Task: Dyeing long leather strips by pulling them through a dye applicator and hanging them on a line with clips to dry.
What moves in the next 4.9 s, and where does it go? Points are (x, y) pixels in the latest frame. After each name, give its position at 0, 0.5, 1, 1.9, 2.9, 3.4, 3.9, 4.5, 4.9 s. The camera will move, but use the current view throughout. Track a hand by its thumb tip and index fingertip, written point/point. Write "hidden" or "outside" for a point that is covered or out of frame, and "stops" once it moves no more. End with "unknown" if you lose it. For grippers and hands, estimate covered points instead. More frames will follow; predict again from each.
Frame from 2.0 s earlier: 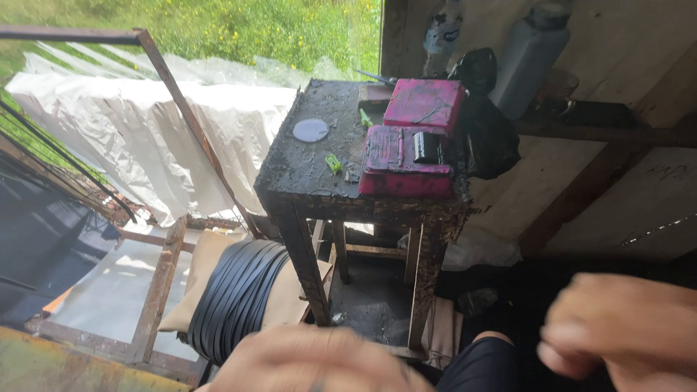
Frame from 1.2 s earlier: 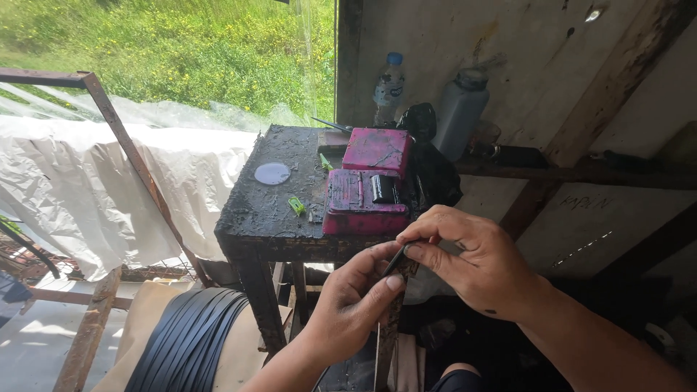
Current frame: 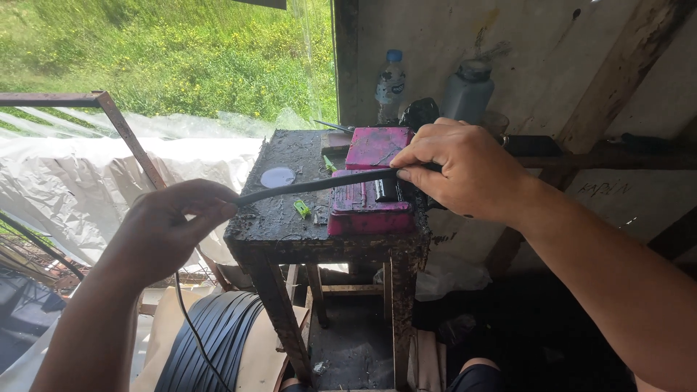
long black leather strip: (245, 200) (232, 185) (232, 191) (252, 212) (262, 185) (245, 188) (247, 190) (254, 190) (371, 181)
left hand: (232, 211)/(241, 205) (218, 188)/(225, 183) (219, 193)/(224, 190) (217, 217)/(240, 218) (248, 183)/(245, 165) (345, 176)/(350, 170) (341, 179)/(349, 175) (357, 185)/(362, 179) (361, 185)/(362, 181)
right hand: (401, 174)/(392, 167) (380, 176)/(367, 173) (377, 180)/(365, 179) (416, 138)/(398, 139) (378, 165)/(365, 166) (374, 172)/(364, 172) (376, 175)/(364, 175) (399, 177)/(388, 176) (430, 178)/(419, 175)

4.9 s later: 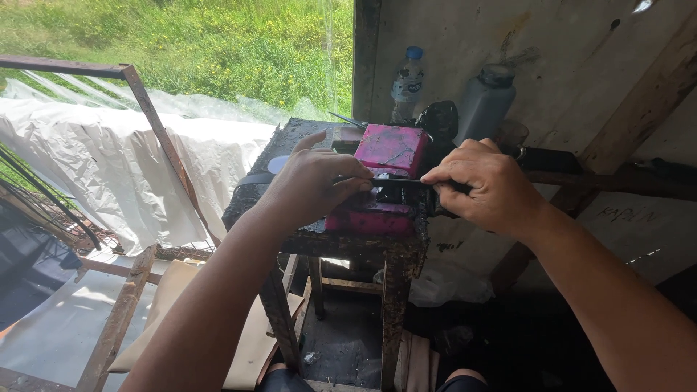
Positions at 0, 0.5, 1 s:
long black leather strip: (376, 182) (388, 183) (412, 186)
right hand: (437, 185)/(426, 181) (503, 197)/(495, 193) (580, 207)/(576, 205)

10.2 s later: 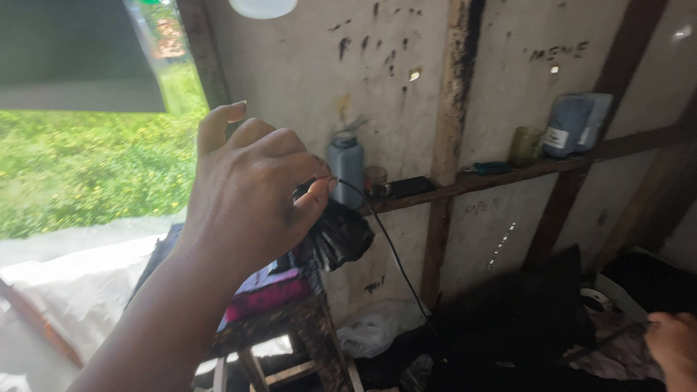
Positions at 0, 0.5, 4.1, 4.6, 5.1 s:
long black leather strip: (419, 305) (436, 298) (512, 225) (673, 159) outside
left hand: (323, 180)/(323, 188) (387, 111)/(384, 116) unknown

